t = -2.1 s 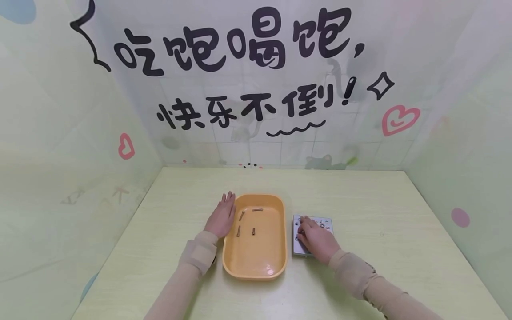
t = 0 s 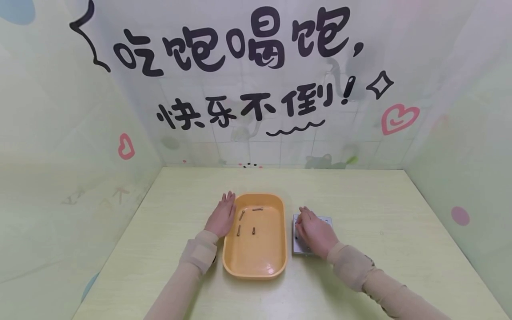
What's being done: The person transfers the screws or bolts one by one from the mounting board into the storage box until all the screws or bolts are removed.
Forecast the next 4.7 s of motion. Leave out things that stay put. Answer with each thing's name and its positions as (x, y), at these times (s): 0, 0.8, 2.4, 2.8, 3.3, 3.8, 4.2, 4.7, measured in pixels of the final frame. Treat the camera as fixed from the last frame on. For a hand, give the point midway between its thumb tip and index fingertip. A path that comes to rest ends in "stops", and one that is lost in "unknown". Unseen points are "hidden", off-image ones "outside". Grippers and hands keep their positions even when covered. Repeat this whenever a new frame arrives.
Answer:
dark metal bolt: (296, 221) (290, 213) (251, 213) (250, 216) (246, 226) (241, 239) stops
right hand: (291, 222) (283, 210) (243, 212) (242, 214) (242, 216) (244, 220) (250, 218) (259, 217)

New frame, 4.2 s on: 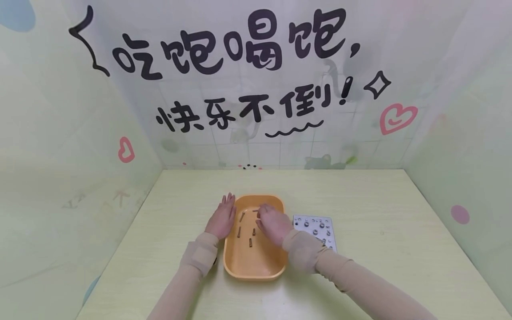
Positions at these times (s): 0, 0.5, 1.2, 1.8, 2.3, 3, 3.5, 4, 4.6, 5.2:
large silver bolt: (315, 232) (315, 232) hidden hidden (316, 229) (316, 229) (314, 226) (309, 220) (293, 216) (274, 211)
right hand: (250, 219) (259, 219) (287, 217) (301, 226) (308, 232) (309, 232) (308, 228) (302, 222) (288, 214) (269, 208)

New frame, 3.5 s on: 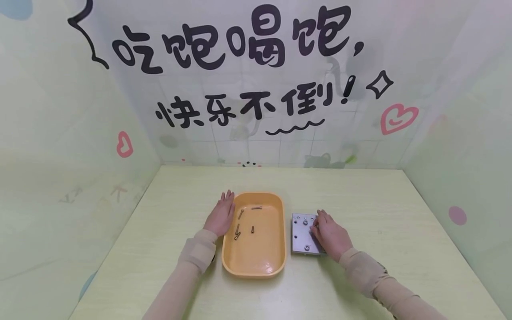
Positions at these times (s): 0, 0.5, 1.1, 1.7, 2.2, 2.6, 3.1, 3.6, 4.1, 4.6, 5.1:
large silver bolt: (314, 225) (310, 219) (294, 215) (276, 209) (261, 209) (254, 212) (249, 215) (277, 243) stops
right hand: (306, 226) (301, 220) (287, 212) (268, 206) (252, 206) (246, 210) (241, 212) (240, 216) (244, 215) (257, 213) (278, 210)

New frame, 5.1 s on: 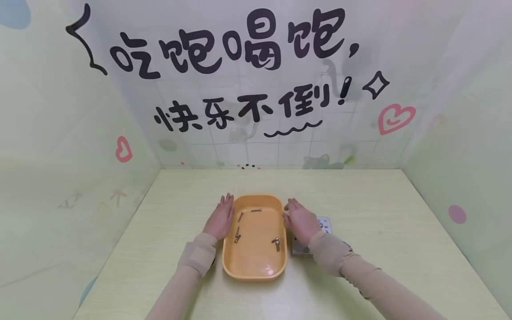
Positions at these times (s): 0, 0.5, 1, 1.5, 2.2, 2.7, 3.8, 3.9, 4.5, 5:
small metal bolt: hidden hidden hidden hidden (327, 231) (327, 231) (314, 222) (310, 220) (293, 216) (281, 215)
right hand: (278, 212) (302, 218) (303, 219) (315, 224) (320, 232) (321, 230) (307, 219) (305, 218) (287, 213) (274, 212)

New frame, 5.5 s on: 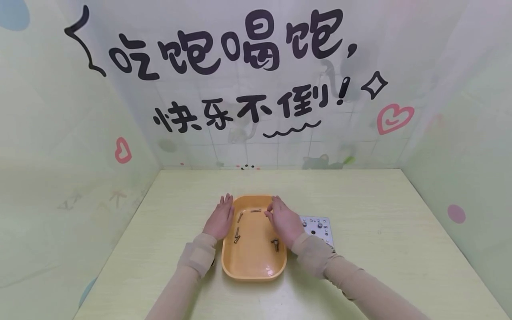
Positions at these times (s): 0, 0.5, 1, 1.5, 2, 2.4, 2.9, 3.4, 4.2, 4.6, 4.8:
small metal bolt: (266, 213) (255, 214) (249, 218) (243, 234) stops
right hand: (260, 211) (249, 212) (243, 215) (242, 216) (250, 213) (264, 212) (276, 213) (284, 216) (300, 226) (308, 233) (312, 233)

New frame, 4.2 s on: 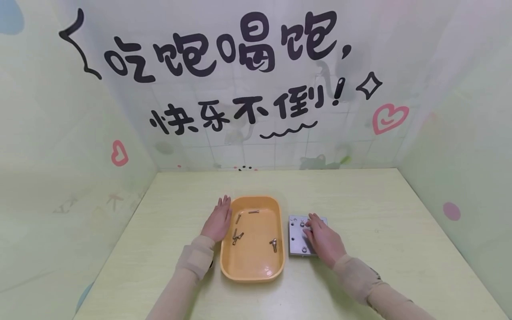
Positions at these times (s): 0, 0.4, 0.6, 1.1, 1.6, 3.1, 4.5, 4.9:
small metal bolt: hidden hidden hidden (320, 240) (320, 240) (320, 239) (320, 217) (312, 210)
right hand: (298, 227) (306, 233) (309, 233) (320, 237) (326, 242) (313, 240) (315, 208) (308, 201)

